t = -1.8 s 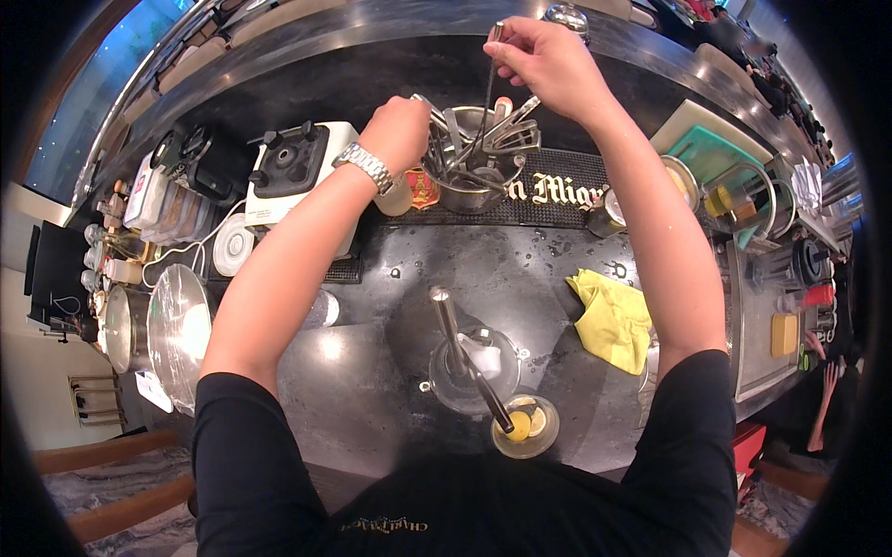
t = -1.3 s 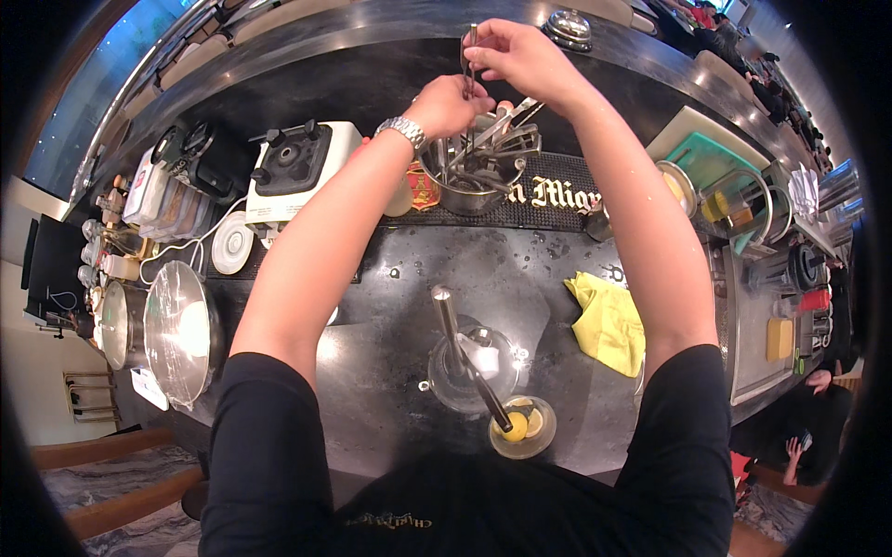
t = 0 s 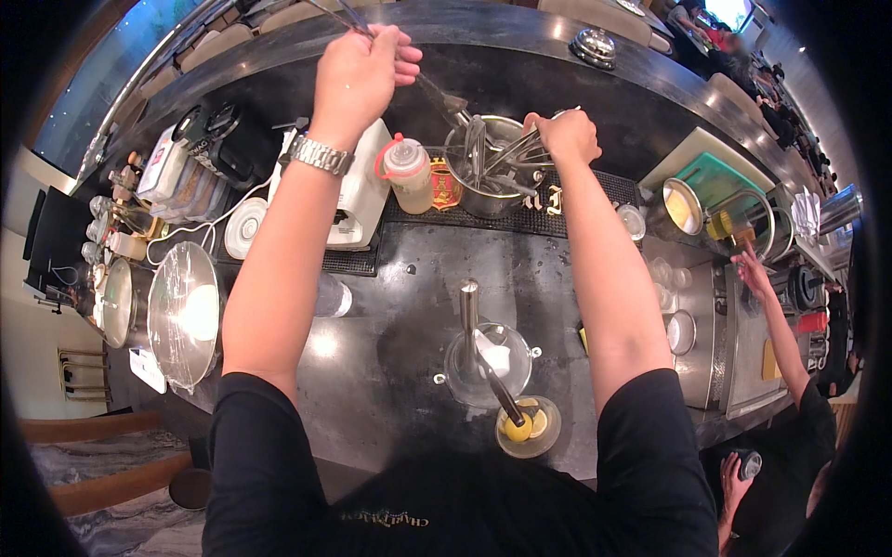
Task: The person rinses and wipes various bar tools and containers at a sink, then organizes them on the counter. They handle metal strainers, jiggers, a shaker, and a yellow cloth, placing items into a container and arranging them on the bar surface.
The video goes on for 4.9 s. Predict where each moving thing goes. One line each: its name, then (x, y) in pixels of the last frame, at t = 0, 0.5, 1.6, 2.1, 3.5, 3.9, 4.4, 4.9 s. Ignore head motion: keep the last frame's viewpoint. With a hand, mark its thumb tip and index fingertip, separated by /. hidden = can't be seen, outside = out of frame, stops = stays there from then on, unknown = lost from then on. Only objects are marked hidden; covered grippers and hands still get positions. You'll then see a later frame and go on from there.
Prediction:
bunch of long metal bar spoons: (404, 63) (454, 98) (460, 96) (456, 97) (446, 105) (446, 104) (443, 112) (462, 119)
fine mesh strainer with wooden handle: (531, 134) (531, 134) (531, 134) hidden (518, 135) (523, 132) (530, 127) (523, 118)
left hand: (396, 29)/(412, 44) (460, 94)/(445, 102) (467, 102)/(454, 103) (451, 132)/(439, 103) (447, 134)/(433, 119) (449, 123)/(445, 106) (455, 118)/(433, 102) (455, 98)/(449, 98)
right hand: (539, 123)/(559, 127) (566, 108)/(578, 104) (538, 21)/(538, 32) (461, 119)/(458, 114) (527, 120)/(544, 113) (507, 142)/(507, 133) (561, 94)/(557, 79) (549, 86)/(545, 71)

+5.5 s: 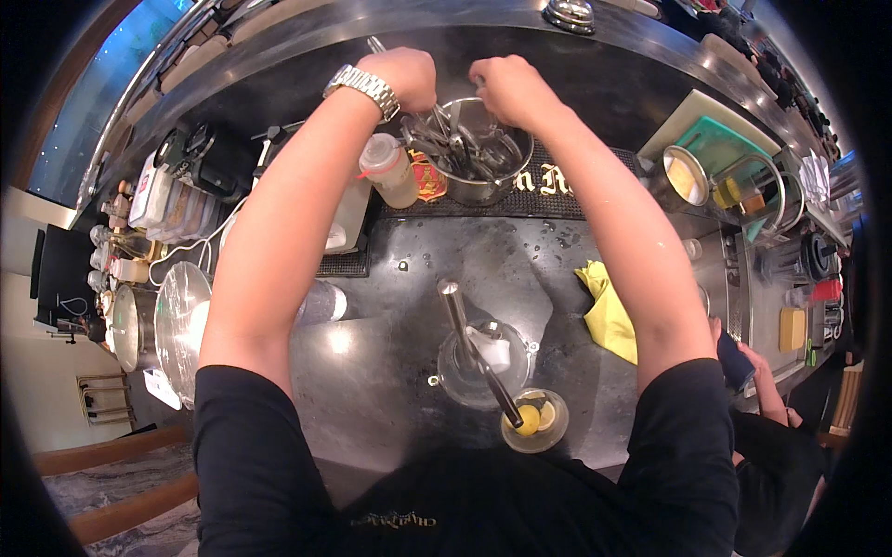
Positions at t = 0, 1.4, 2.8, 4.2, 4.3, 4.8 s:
bunch of long metal bar spoons: (422, 100) (404, 110) stops
fine mesh strainer with wooden handle: (484, 111) (497, 122) (512, 138) (512, 138) (512, 138) (477, 115)
short steel bar tool: hidden hidden (466, 138) (496, 364) stops
left hand: (412, 99)/(411, 95) (441, 136)/(442, 131) (479, 403)/(499, 377) (426, 239)/(420, 221) (409, 251)/(408, 235) (404, 294)/(406, 275)
right hand: (487, 90)/(475, 79) (503, 98)/(500, 87) (481, 172)/(479, 157) (447, 105)/(439, 87) (472, 87)/(464, 51) (496, 69)/(500, 64)

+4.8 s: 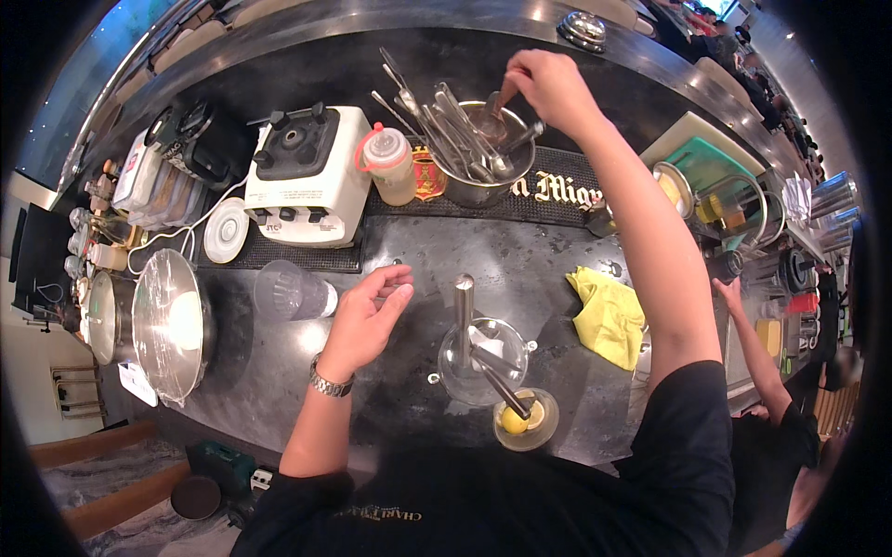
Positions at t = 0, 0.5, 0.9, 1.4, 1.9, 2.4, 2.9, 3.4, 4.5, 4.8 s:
fine mesh strainer with wooden handle: (492, 118) (475, 104) stops
flat steel tongs: (519, 141) (519, 141) (503, 111) (499, 118) (513, 116) (528, 115) (601, 168) (511, 379) (495, 378) (495, 378)
left hand: (405, 289)/(406, 271) (400, 311)/(399, 289) (411, 330)/(411, 306) (401, 329)/(401, 305) (394, 344)/(397, 320) (434, 336)/(424, 306) (393, 363)/(389, 342) (388, 386)/(390, 364) (419, 419)/(422, 371) (465, 377)/(476, 373)
right hand: (512, 77)/(515, 73) (501, 88)/(504, 62) (502, 77)/(510, 71) (494, 83)/(498, 78) (508, 84)/(510, 84) (553, 82)/(556, 79) (657, 154)/(650, 145) (590, 359)/(591, 340) (641, 345)/(633, 332) (626, 436)/(623, 425)

